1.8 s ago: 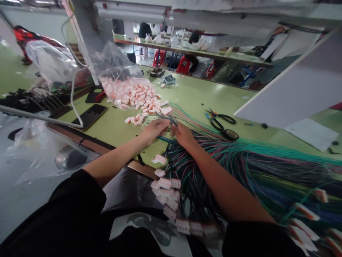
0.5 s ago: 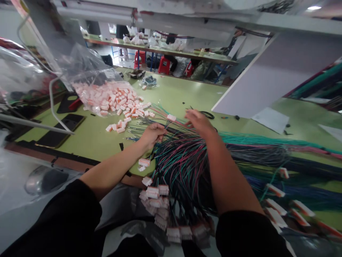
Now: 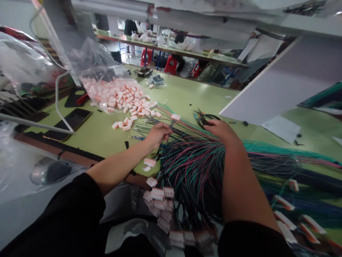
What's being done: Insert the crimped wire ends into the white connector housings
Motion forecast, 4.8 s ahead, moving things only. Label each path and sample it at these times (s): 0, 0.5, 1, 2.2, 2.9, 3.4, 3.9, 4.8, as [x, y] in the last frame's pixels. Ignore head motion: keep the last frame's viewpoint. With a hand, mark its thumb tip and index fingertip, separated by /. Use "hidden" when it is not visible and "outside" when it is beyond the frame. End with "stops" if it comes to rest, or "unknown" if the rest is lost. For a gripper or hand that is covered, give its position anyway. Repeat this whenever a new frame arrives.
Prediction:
black tape roll: [205, 123] [174, 129] [175, 129] [166, 122] [172, 125] [172, 125] [172, 126] hidden
white connector with attached wires: [176, 117] [173, 115] [172, 115] [182, 117] [171, 113] [171, 119] [161, 118] [178, 163]
left hand: [170, 131]/[167, 127] [167, 129]/[166, 128] [167, 127]/[167, 129] [178, 129]/[172, 127] [169, 125]/[172, 122] [170, 126]/[168, 127] [162, 122]/[162, 125] [166, 159]/[169, 158]
right hand: [201, 128]/[199, 129] [174, 130]/[171, 132] [173, 129]/[173, 134] [174, 121]/[172, 120] [167, 127]/[166, 121] [167, 130]/[163, 130] [163, 135]/[162, 137] [216, 126]/[218, 123]

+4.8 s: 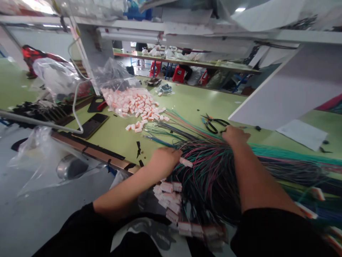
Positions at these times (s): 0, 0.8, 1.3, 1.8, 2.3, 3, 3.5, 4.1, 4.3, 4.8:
white connector with attached wires: [186, 162] [183, 175] [184, 161] [171, 146] [187, 175] [180, 168] stops
white connector housing: hidden hidden hidden [128, 127] [128, 127] [128, 127] [128, 127] [129, 130] [135, 137] [149, 145]
left hand: [175, 158]/[177, 158] [166, 162]/[173, 161] [184, 160]/[181, 161] [167, 146]/[167, 149] [185, 185]/[187, 174] [149, 149]/[151, 149] [138, 143]/[140, 144] [131, 130]/[128, 131] [139, 140]/[133, 138] [154, 152]/[154, 141]
right hand: [224, 130]/[226, 127] [165, 142]/[163, 146] [165, 143]/[166, 147] [167, 140]/[165, 142] [167, 143]/[163, 143] [168, 147]/[164, 148] [165, 149]/[164, 151] [159, 148]/[155, 148] [157, 148]/[155, 149] [159, 148]/[160, 150]

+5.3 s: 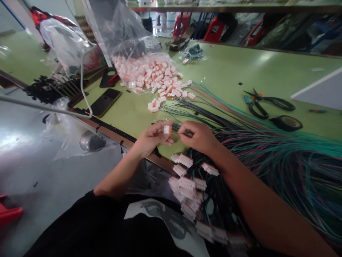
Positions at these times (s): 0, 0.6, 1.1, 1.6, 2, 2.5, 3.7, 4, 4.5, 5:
white connector housing: [167, 130] [169, 134] [172, 141] [170, 139] [166, 132] [166, 132] [168, 135] stops
blue crimped wire: [180, 133] [178, 139] [183, 145] [181, 143] hidden hidden hidden [181, 141] stops
green crimped wire: hidden hidden hidden [190, 123] [177, 128] [175, 134] [176, 138] hidden hidden hidden
left hand: [171, 135]/[173, 125] [179, 140]/[177, 134] [175, 148]/[178, 138] [174, 145]/[176, 135] [172, 137]/[170, 129] [172, 138]/[169, 129] [175, 141]/[171, 132] stops
right hand: [182, 135]/[182, 137] [176, 139]/[176, 142] [195, 125]/[193, 125] [193, 125]/[189, 125] [175, 130]/[172, 129] [178, 134]/[175, 137] [174, 139]/[172, 142] [206, 117]/[201, 120] [212, 120]/[210, 122] [209, 113]/[205, 116]

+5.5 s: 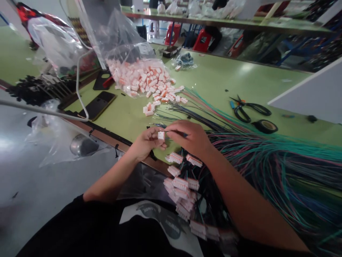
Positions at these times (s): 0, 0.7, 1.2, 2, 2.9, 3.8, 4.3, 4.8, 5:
white connector housing: [161, 136] [160, 136] [161, 136] [161, 137] [168, 148] [167, 147] [168, 147] [161, 135] [160, 135]
black crimped wire: [172, 131] [170, 138] [168, 139] [169, 139] hidden hidden hidden hidden hidden
dark crimped wire: hidden hidden hidden hidden hidden [176, 111] [203, 94] [175, 129] [171, 133]
left hand: [166, 141]/[164, 132] [166, 142]/[163, 133] [167, 142]/[163, 134] [167, 142]/[164, 134] [169, 153]/[171, 149] [169, 152]/[172, 148] [169, 152]/[171, 146] [166, 141]/[163, 132] [166, 141]/[163, 132]
right hand: [169, 131]/[164, 132] [174, 137]/[172, 139] [172, 137]/[171, 142] [168, 138]/[167, 142] [184, 115]/[179, 117] [177, 117]/[174, 117] [202, 96]/[200, 98] [177, 130]/[176, 133] [175, 133]/[173, 136]

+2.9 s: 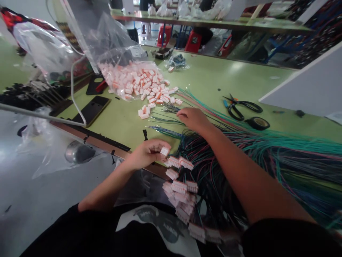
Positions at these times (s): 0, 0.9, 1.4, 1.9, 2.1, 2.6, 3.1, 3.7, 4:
white connector housing: [165, 151] [164, 150] [164, 150] [157, 138] [156, 139] [156, 138] [158, 140] stops
dark crimped wire: hidden [171, 113] [196, 95] [171, 132] [167, 136] [167, 137] [165, 140] [170, 143] [171, 143]
left hand: [167, 156]/[168, 152] [166, 156]/[169, 150] [166, 155]/[168, 149] [163, 144]/[159, 135] [163, 144]/[159, 135] [162, 145]/[159, 135] [164, 145]/[159, 136] [166, 148]/[161, 138] [166, 148]/[161, 138]
right hand: [179, 116]/[175, 118] [173, 118]/[170, 119] [196, 97]/[194, 99] [173, 133]/[172, 135] [171, 135]/[169, 138] [171, 136]/[169, 139] [166, 139]/[165, 143] [172, 132]/[170, 136] unknown

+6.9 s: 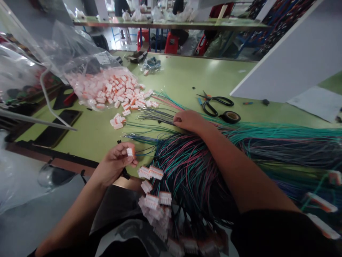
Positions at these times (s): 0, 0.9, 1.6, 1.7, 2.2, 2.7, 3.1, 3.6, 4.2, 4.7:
gray crimped wire: hidden [154, 120] [138, 143] [139, 143] [138, 145] [137, 146] [139, 148] [140, 149] [144, 150] [144, 150]
left hand: [137, 157]/[134, 151] [135, 154]/[132, 147] [132, 153]/[131, 143] [133, 153]/[131, 143] [133, 153]/[132, 143] [134, 153]/[133, 142] [137, 153]/[136, 144] stops
right hand: [177, 122]/[175, 124] [157, 122]/[154, 122] [142, 142]/[143, 145] [143, 142]/[143, 145] [144, 144]/[144, 147] [143, 145]/[143, 148] [140, 149]/[141, 153] [139, 148]/[139, 152] [165, 107]/[164, 109] [163, 108]/[162, 109]

